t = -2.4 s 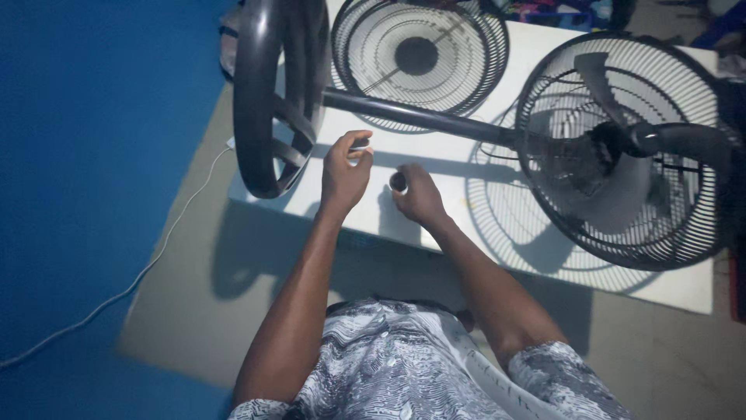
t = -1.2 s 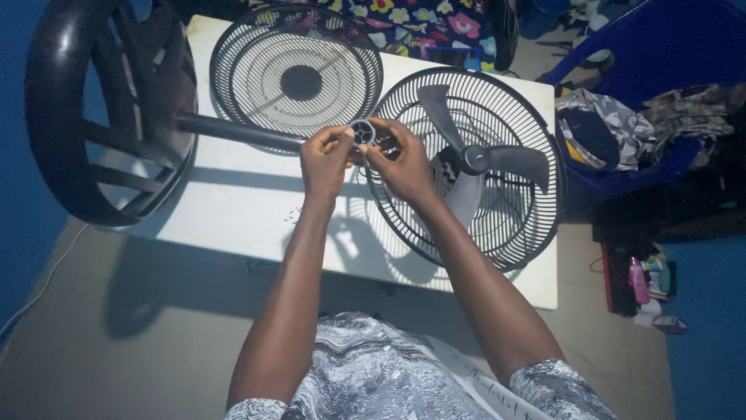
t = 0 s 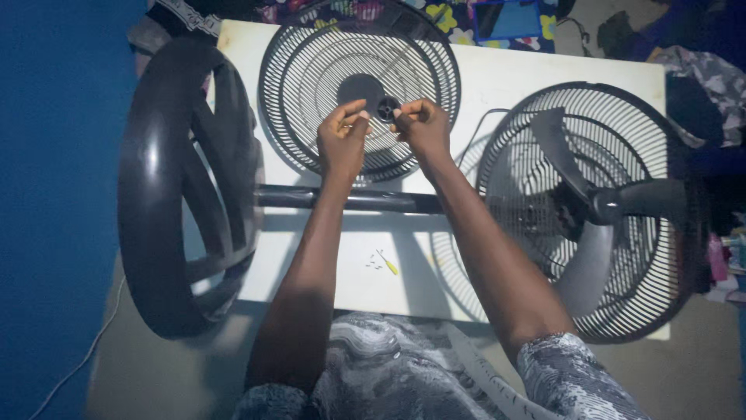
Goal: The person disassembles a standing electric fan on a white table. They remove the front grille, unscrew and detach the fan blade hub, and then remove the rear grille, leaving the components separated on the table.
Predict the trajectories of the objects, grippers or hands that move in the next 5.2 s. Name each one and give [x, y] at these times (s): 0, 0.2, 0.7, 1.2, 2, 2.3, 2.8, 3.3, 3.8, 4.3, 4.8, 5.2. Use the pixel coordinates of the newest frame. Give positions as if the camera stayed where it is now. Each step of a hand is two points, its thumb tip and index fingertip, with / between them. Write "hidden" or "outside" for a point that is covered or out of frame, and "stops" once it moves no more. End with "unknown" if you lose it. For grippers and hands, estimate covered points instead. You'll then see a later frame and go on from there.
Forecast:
small round black blade cap: [388, 108] [374, 90] [380, 99] [375, 132] stops
grey three-blade fan propeller: [606, 205] [606, 205] [606, 205] [606, 205] [606, 205] [606, 205] [606, 205] [606, 205] [606, 205] [606, 205] [606, 205] [549, 202]
left hand: [367, 113]/[364, 101] [362, 106]/[360, 94] [353, 99]/[351, 83] [350, 106]/[342, 82] [419, 150]/[410, 129] [479, 154]/[473, 136] [528, 163]/[525, 144] [535, 172]/[536, 153] [546, 176]/[547, 159] [519, 192]/[513, 175] [510, 197]/[485, 176] [507, 185]/[489, 188]
right hand: [396, 110]/[401, 111] [389, 102]/[393, 102] [398, 110]/[397, 112] [402, 113]/[397, 109] [473, 127]/[466, 117] [551, 141]/[543, 129] [627, 158]/[617, 146] [637, 180]/[629, 172] [650, 183]/[641, 175] [606, 184]/[597, 177] [559, 198]/[556, 192] [537, 197]/[542, 196]

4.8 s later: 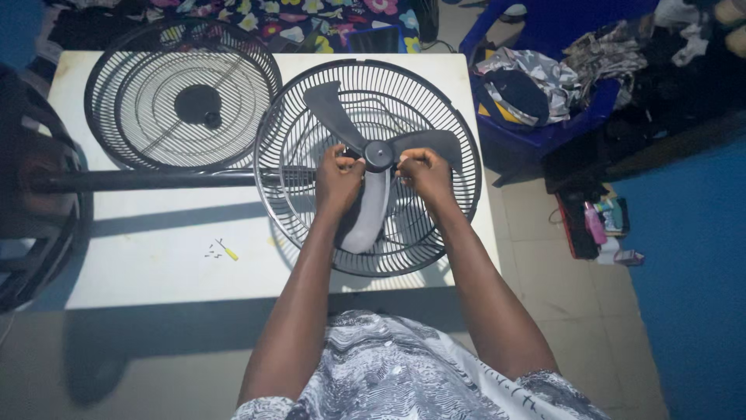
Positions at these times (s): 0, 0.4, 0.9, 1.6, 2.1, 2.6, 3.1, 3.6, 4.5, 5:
grey three-blade fan propeller: [378, 154] [371, 156] [358, 159] [364, 157] [367, 151] [368, 130] [352, 126] [303, 122] [232, 103] [243, 75]
left hand: [361, 163]/[341, 147] [362, 154]/[351, 159] [368, 159]/[354, 164] [364, 157]/[354, 161] [364, 151]/[358, 157] [363, 133]/[361, 140] [356, 148]/[351, 134] [317, 152]/[301, 128] [262, 147]/[247, 118] [226, 146]/[223, 126]
right hand: [403, 160]/[403, 155] [389, 162]/[397, 162] [376, 166]/[386, 165] [379, 164]/[389, 163] [384, 157]/[392, 154] [383, 138]/[398, 129] [370, 126]/[387, 116] [335, 134]/[353, 124] [285, 161]/[282, 156] [286, 133]/[283, 129]

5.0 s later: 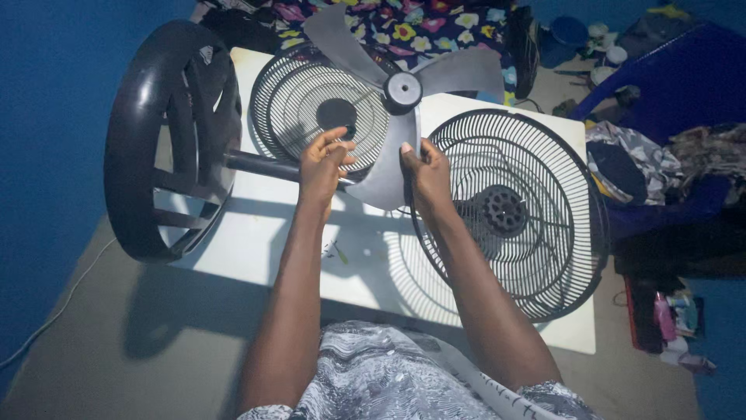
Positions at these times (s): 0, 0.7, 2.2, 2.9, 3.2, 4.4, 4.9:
grey three-blade fan propeller: [403, 90] [360, 73] [313, 89] [318, 99] [331, 111] stops
left hand: [346, 147]/[345, 129] [351, 157]/[356, 148] [308, 138]/[300, 114] [315, 140]/[308, 117] [322, 141]/[312, 117] [394, 158]/[387, 131] [429, 159]/[423, 159]
right hand: [402, 145]/[397, 140] [376, 130]/[370, 131] [351, 143]/[349, 149] [355, 159]/[356, 162] [368, 147]/[366, 141] [443, 157]/[443, 148] [496, 179]/[496, 171]

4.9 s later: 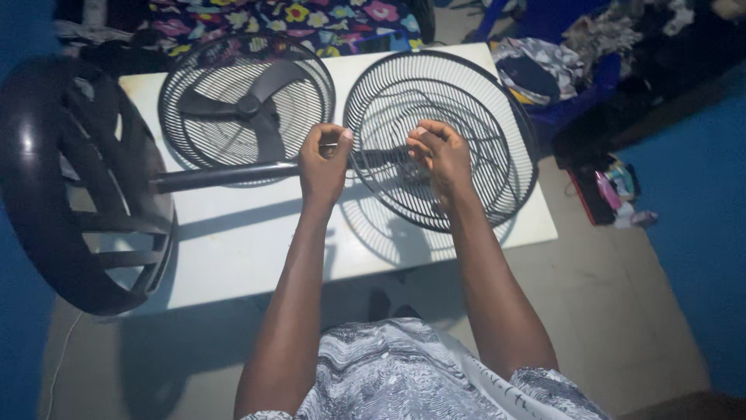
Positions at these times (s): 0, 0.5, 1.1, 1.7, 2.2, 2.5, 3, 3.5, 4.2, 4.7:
perforated black grille lock nut: [423, 156] [423, 156] [423, 156] [423, 156] [423, 156] [423, 156] [423, 156] [414, 157] [404, 157] [405, 153]
left hand: [348, 132]/[343, 135] [359, 134]/[367, 160] [363, 144]/[372, 168] [360, 165]/[369, 179] [353, 162]/[354, 159] [365, 164]/[364, 156] [378, 165]/[374, 155] [375, 174]/[363, 157] [395, 204]/[361, 163] [402, 205]/[366, 160]
right hand: [419, 132]/[418, 125] [452, 144]/[450, 137] [453, 141]/[451, 134] [438, 150]/[434, 145] [430, 152]/[428, 147] [435, 158]/[435, 153] [433, 164]/[438, 157] [402, 175]/[432, 146] [384, 178]/[415, 135] [383, 174]/[414, 136]

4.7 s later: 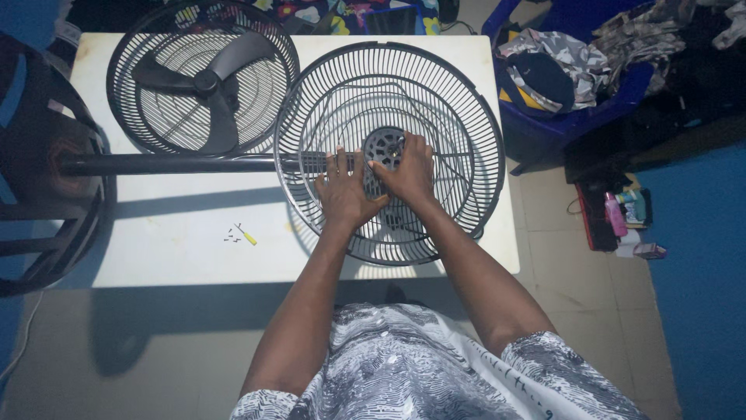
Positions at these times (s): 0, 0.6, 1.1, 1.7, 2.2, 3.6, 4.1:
perforated black grille lock nut: [387, 149] [383, 150] [379, 150] [378, 149] [384, 149] [392, 153] [401, 164]
left hand: [387, 202]/[357, 151] [386, 202]/[355, 151] [381, 201]/[353, 151] [371, 191]/[347, 153] [310, 166]/[271, 141] [397, 208]/[362, 140] [407, 215]/[366, 147]
right hand: [372, 167]/[409, 133] [372, 168]/[406, 134] [371, 169]/[398, 137] [371, 169]/[400, 136] [377, 167]/[410, 132] [376, 173]/[407, 143] [389, 186]/[404, 149]

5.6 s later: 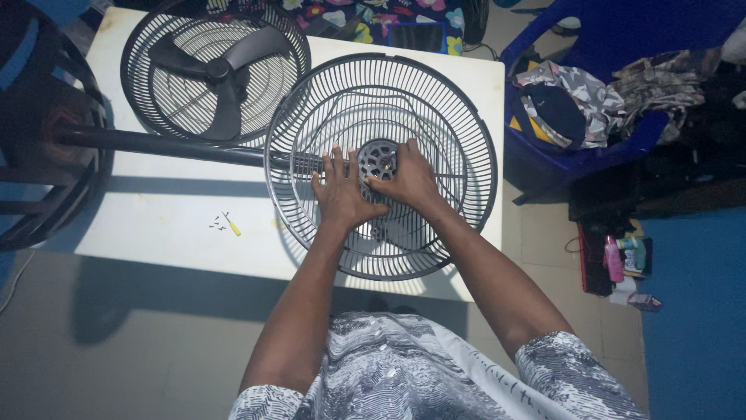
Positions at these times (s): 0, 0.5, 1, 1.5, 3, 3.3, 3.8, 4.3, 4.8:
perforated black grille lock nut: [380, 161] [380, 164] [379, 163] [378, 165] [374, 164] [372, 160] [371, 152] [370, 148] [369, 145]
left hand: [385, 215]/[351, 151] [387, 215]/[351, 151] [386, 216]/[351, 151] [387, 216]/[351, 152] [379, 217]/[345, 152] [373, 212]/[340, 146] [370, 204]/[343, 140] [370, 199]/[341, 136] [370, 198]/[338, 135]
right hand: [371, 184]/[401, 153] [390, 195]/[387, 144] [370, 184]/[400, 154] [388, 195]/[383, 141] [367, 188]/[397, 153] [361, 182]/[393, 152] [362, 171]/[394, 141] [371, 171]/[387, 132] [372, 175]/[389, 133]

